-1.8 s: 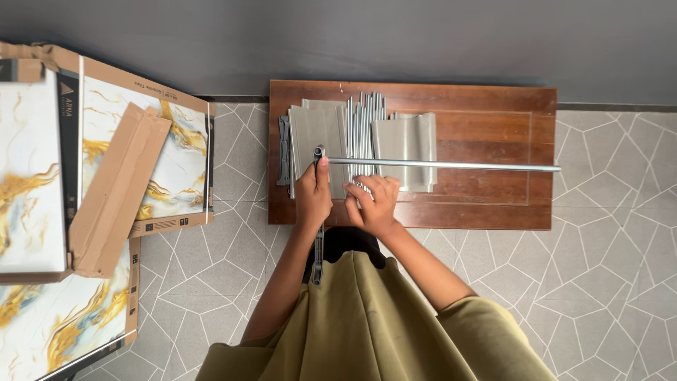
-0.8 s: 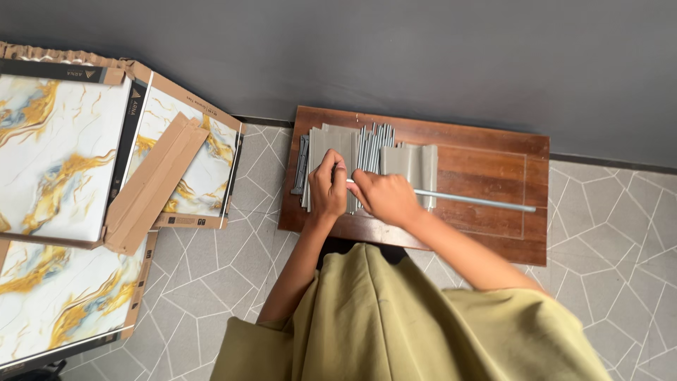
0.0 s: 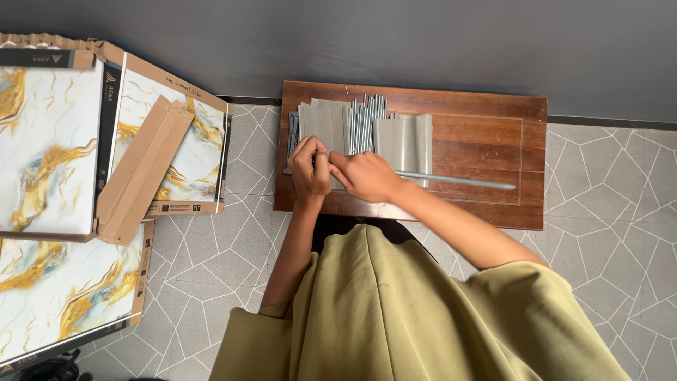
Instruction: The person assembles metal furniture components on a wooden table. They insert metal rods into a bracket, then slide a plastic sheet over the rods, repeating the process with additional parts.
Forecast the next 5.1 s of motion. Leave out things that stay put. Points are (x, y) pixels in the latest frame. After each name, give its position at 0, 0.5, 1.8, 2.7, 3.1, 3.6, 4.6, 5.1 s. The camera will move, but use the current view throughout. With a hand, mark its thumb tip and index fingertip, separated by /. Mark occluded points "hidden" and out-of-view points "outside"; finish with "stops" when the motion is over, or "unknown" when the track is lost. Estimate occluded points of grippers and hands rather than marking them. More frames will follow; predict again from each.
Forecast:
gray plastic bracket: (315, 165) (315, 162) (316, 215) (338, 179) (333, 184) (321, 190) (296, 152) (302, 156)
silver metal rod: (423, 177) (433, 185) (391, 123) (369, 154) (366, 151) hidden hidden hidden
left hand: (318, 150)/(321, 155) (319, 146)/(323, 155) (310, 137)/(319, 144) (333, 146)/(340, 152) (328, 149)/(335, 155) (299, 147)/(305, 151) (296, 161)/(298, 167) (299, 170)/(298, 181)
right hand: (331, 170)/(340, 170) (333, 168)/(343, 168) (384, 126)/(391, 127) (371, 186)/(375, 192) (369, 186)/(373, 190) (325, 179)/(320, 178) (301, 167)/(303, 172) (306, 168)/(311, 168)

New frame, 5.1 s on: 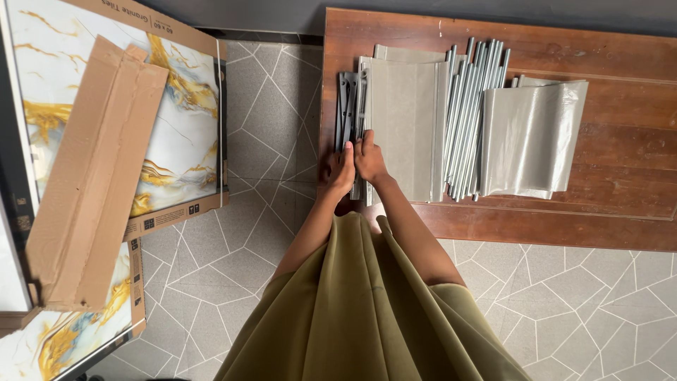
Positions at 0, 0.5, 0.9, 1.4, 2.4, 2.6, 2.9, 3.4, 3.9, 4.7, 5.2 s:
gray plastic bracket: hidden hidden hidden hidden hidden hidden hidden (354, 126) (355, 126) (442, 191) (481, 143)
left hand: (348, 143)/(340, 152) (349, 144)/(346, 145) (349, 144)/(346, 147) (367, 153)/(350, 134) (486, 210)/(458, 163) (468, 207)/(444, 166) (404, 180)/(397, 174) (353, 148)/(347, 140) (356, 145)/(353, 142) (415, 195)/(428, 204) (464, 169)/(473, 172)
right hand: (358, 137)/(364, 137) (357, 132)/(369, 129) (353, 143)/(359, 133) (368, 149)/(374, 136) (533, 191)/(560, 128) (506, 180)/(526, 127) (423, 172)/(427, 153) (358, 148)/(362, 145) (357, 147)/(359, 145) (466, 187)/(464, 169) (486, 164)/(486, 157)

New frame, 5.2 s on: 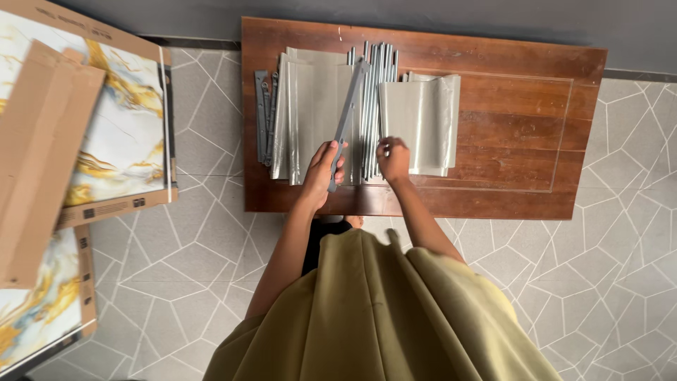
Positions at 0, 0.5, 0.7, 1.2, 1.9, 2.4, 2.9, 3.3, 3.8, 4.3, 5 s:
gray plastic bracket: (346, 122) (343, 124) (340, 122) (339, 125) (326, 107) (292, 88) (273, 112) (281, 122) (288, 125) (326, 145) (309, 116)
silver metal rod: hidden hidden hidden (373, 113) (378, 101) (434, 179) (486, 215) (496, 217) (508, 220) (513, 175) (513, 216)
left hand: (334, 144)/(347, 147) (333, 144)/(344, 148) (331, 144)/(342, 148) (331, 145)/(343, 149) (317, 136)/(331, 136) (282, 130)/(304, 122) (275, 159)/(295, 146) (278, 164)/(301, 150) (292, 173)/(308, 162) (341, 187)/(330, 180) (300, 174)/(322, 145)
right hand: (380, 146)/(380, 140) (370, 150)/(379, 152) (372, 149)/(382, 152) (365, 149)/(378, 150) (399, 146)/(393, 144) (438, 185)/(422, 166) (425, 225)/(402, 202) (426, 230)/(408, 211) (422, 236)/(408, 222) (423, 220)/(408, 206) (422, 233)/(417, 214)

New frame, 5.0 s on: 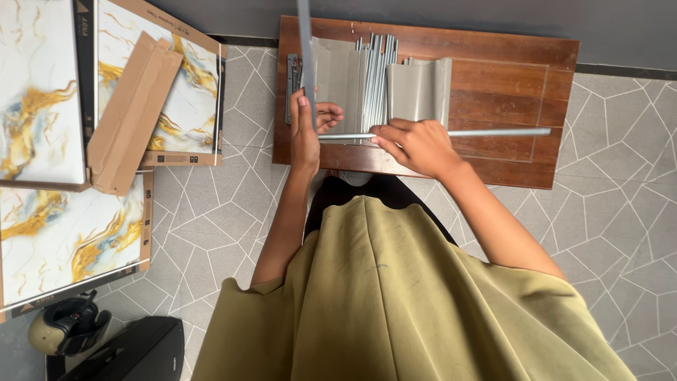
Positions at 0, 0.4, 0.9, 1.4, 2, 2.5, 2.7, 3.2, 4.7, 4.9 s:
gray plastic bracket: (308, 66) (326, 59) (323, 60) (353, 61) (360, 63) (351, 56) (358, 59) (362, 59) (269, 77) (277, 94)
silver metal rod: (434, 133) (448, 143) (444, 137) (444, 167) (444, 175) (437, 160) (432, 168) (442, 170) (389, 102) (402, 111)
left hand: (300, 98)/(318, 89) (315, 94)/(339, 88) (323, 97)/(340, 92) (333, 98)/(358, 97) (337, 95)/(364, 95) (330, 92)/(356, 92) (335, 92)/(360, 92) (337, 92)/(365, 93) (291, 113)/(301, 109) (290, 123)/(305, 123)
right hand: (375, 142)/(375, 136) (367, 143)/(381, 140) (356, 142)/(369, 139) (353, 147)/(366, 163) (355, 144)/(364, 160) (346, 147)/(356, 149) (349, 145)/(355, 157) (350, 145)/(357, 158) (405, 105)/(403, 109) (412, 126)/(407, 131)

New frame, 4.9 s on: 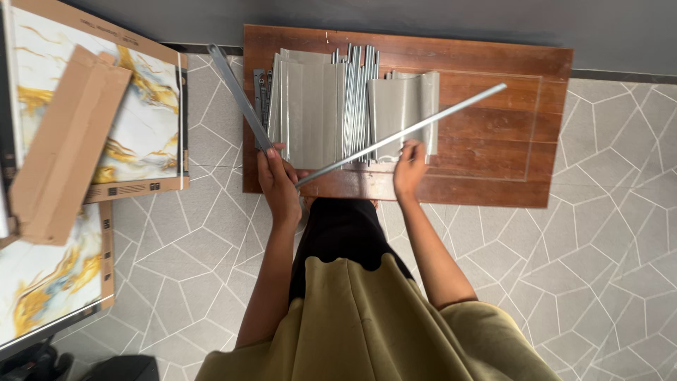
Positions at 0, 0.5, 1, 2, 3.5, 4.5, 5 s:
gray plastic bracket: (252, 116) (280, 124) (277, 127) (239, 102) (306, 118) (302, 133) (312, 130)
silver metal rod: (402, 134) (402, 137) (393, 138) (375, 149) (421, 207) (442, 221) (442, 227)
silver metal rod: hidden hidden (358, 111) (392, 196) (439, 171) (442, 175) (452, 184)
left hand: (269, 151)/(287, 148) (291, 148)/(304, 147) (288, 149)/(302, 149) (246, 134)/(268, 128) (294, 157)/(321, 155) (294, 155)/(326, 161) (303, 155)/(333, 160)
right hand: (409, 142)/(403, 146) (350, 154)/(355, 156) (350, 153)/(359, 156) (393, 196)/(385, 189) (372, 178)/(382, 166) (349, 178)/(358, 187) (338, 182)/(350, 189)

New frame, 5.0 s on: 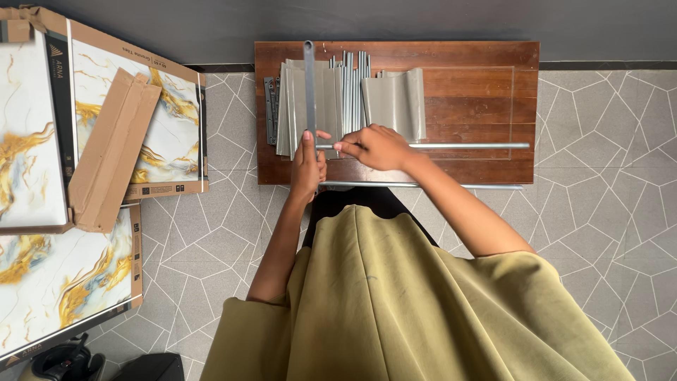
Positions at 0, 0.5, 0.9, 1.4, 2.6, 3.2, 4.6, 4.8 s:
gray plastic bracket: (311, 114) (309, 112) (310, 113) (313, 120) (309, 113) (285, 124) (295, 126) (289, 122)
silver metal rod: (421, 185) (424, 178) (424, 172) (423, 175) (409, 174) (375, 151) (384, 142) (384, 144)
silver metal rod: (423, 146) (423, 137) (423, 134) (420, 139) (408, 139) (365, 125) (377, 118) (376, 118)
left hand: (305, 133)/(329, 139) (305, 130)/(329, 138) (304, 129)/(329, 136) (309, 134)/(333, 141) (307, 131)/(326, 132) (289, 139)/(305, 148) (295, 134)/(311, 142) (290, 133)/(307, 142)
right hand: (333, 150)/(344, 159) (337, 148)/(344, 147) (329, 147)/(340, 140) (337, 150)/(348, 143) (331, 143)/(341, 151) (403, 143)/(400, 143) (356, 153)/(365, 152) (366, 151)/(372, 147)

